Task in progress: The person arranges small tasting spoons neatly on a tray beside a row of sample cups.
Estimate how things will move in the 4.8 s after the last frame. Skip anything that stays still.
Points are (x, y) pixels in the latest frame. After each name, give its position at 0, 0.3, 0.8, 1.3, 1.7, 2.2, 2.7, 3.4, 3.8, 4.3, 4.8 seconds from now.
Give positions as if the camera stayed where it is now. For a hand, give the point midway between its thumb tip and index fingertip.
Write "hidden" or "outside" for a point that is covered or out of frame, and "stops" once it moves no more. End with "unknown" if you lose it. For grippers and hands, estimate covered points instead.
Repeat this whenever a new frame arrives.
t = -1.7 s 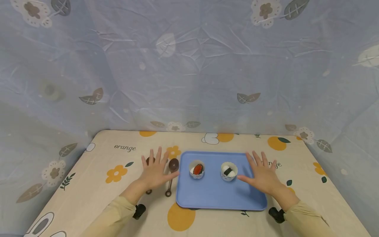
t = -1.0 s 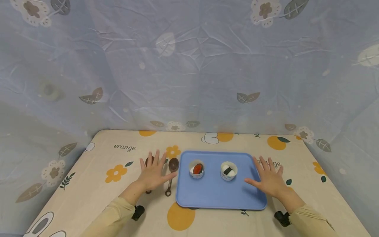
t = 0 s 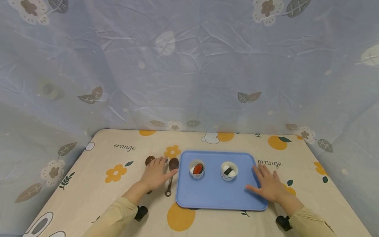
brown spoon: (172, 176) (172, 176) (172, 176) (172, 176) (172, 177) (170, 174) (169, 168) (174, 165) (177, 164) (183, 163) (190, 163)
left hand: (167, 161) (166, 161) (166, 164) (166, 171) (167, 174) (166, 171) (165, 165) (170, 163) (173, 161) (178, 160) (185, 160)

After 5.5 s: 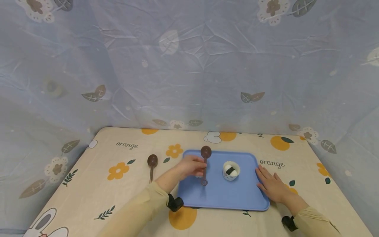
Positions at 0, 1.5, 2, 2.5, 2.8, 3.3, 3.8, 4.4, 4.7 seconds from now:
brown spoon: (205, 165) (216, 173) (215, 174) (215, 179) (214, 181) stops
left hand: (200, 163) (210, 172) (209, 173) (209, 177) (207, 179) (207, 180) (204, 179) (200, 168) (192, 160)

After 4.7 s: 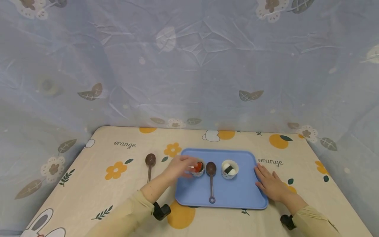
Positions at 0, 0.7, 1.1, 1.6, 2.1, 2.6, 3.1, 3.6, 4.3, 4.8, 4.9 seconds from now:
left hand: (190, 159) (169, 150) (154, 151) (143, 157) (140, 163) (144, 165) (146, 168) (146, 167) (148, 165) (151, 163) (151, 162)

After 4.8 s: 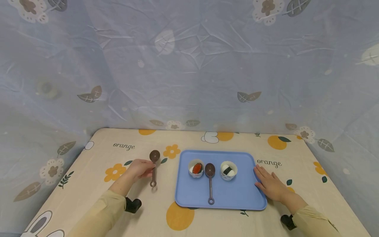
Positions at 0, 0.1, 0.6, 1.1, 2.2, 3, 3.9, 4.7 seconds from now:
brown spoon: (154, 168) (155, 168) (157, 165) (159, 163) (177, 159) (192, 159) (220, 160) (236, 166)
left hand: (150, 164) (150, 164) (153, 161) (157, 160) (172, 155) (186, 154) (213, 156) (229, 161)

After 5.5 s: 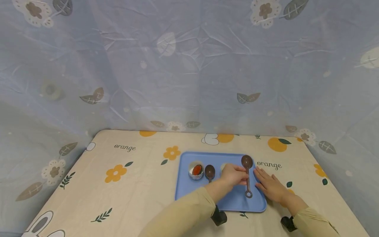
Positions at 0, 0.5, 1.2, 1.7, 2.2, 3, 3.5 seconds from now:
brown spoon: (248, 176) (250, 182) (248, 185) (247, 188) (246, 188) stops
left hand: (240, 171) (242, 177) (241, 182) (239, 184) (238, 184) (235, 182) (234, 179)

